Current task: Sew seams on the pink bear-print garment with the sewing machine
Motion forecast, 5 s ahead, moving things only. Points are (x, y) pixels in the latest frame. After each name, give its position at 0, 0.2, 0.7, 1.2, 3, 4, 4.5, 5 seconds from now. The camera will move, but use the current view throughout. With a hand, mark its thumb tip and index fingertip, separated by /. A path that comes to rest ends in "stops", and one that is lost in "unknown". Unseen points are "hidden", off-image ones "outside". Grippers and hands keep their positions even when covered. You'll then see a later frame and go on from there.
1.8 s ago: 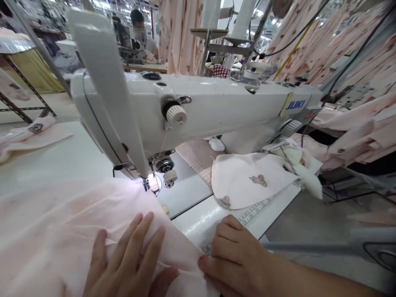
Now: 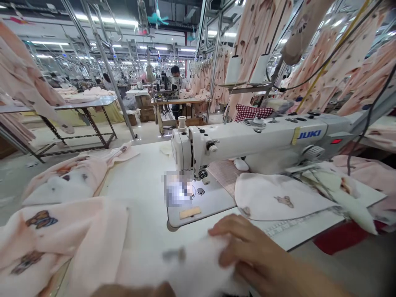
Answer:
pink bear-print garment: (108, 252) (165, 223) (163, 248) (146, 238) (142, 208) (146, 217) (148, 216) (145, 219)

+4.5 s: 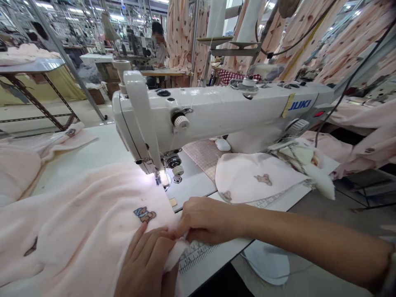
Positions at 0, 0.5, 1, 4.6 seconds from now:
pink bear-print garment: (93, 231) (90, 235) (84, 220) outside
left hand: (170, 253)/(178, 245) (182, 264)/(178, 243) (171, 239)/(174, 219) unknown
right hand: (183, 242)/(176, 238) (187, 247)/(191, 245) (187, 242)/(188, 239) outside/(147, 288)

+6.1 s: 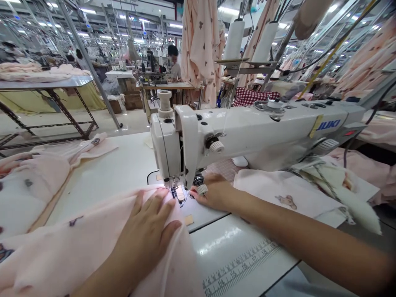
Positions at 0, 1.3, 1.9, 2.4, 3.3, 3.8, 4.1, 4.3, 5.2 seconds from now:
pink bear-print garment: (96, 243) (99, 209) (101, 215) (101, 214) (93, 217) (100, 207) (102, 202) stops
left hand: (175, 221)/(178, 207) (165, 201)/(165, 193) (165, 234)/(167, 239) (171, 241)/(175, 238) (169, 223)/(172, 214) (170, 209)/(172, 204) (171, 204)/(170, 195) (171, 209)/(171, 204) (172, 210)/(172, 204)
right hand: (192, 191)/(193, 191) (191, 213)/(184, 211) (183, 239)/(181, 232) (184, 230)/(184, 229) (184, 232)/(178, 224) (183, 219)/(178, 212) (181, 220)/(178, 210) (183, 223)/(181, 214) (185, 221)/(182, 218)

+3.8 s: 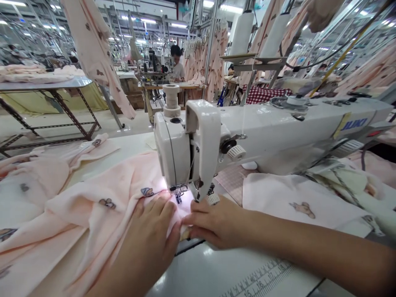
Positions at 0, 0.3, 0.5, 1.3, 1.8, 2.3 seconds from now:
left hand: (175, 217)/(177, 211) (176, 212)/(175, 201) (176, 218)/(176, 212) (178, 218)/(178, 211) (179, 222)/(186, 225) (156, 225)/(157, 207)
right hand: (190, 230)/(184, 221) (188, 230)/(184, 218) (190, 234)/(187, 223) (192, 231)/(189, 228) (192, 216)/(193, 211) (198, 196)/(198, 194)

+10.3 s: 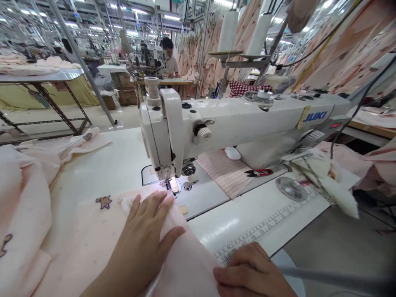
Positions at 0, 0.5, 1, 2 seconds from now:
rounded pink bear-print fabric piece: (173, 252) (175, 252) (174, 240) (143, 219)
left hand: (176, 224)/(175, 199) (172, 227)/(176, 208) (182, 257)/(179, 226) unknown

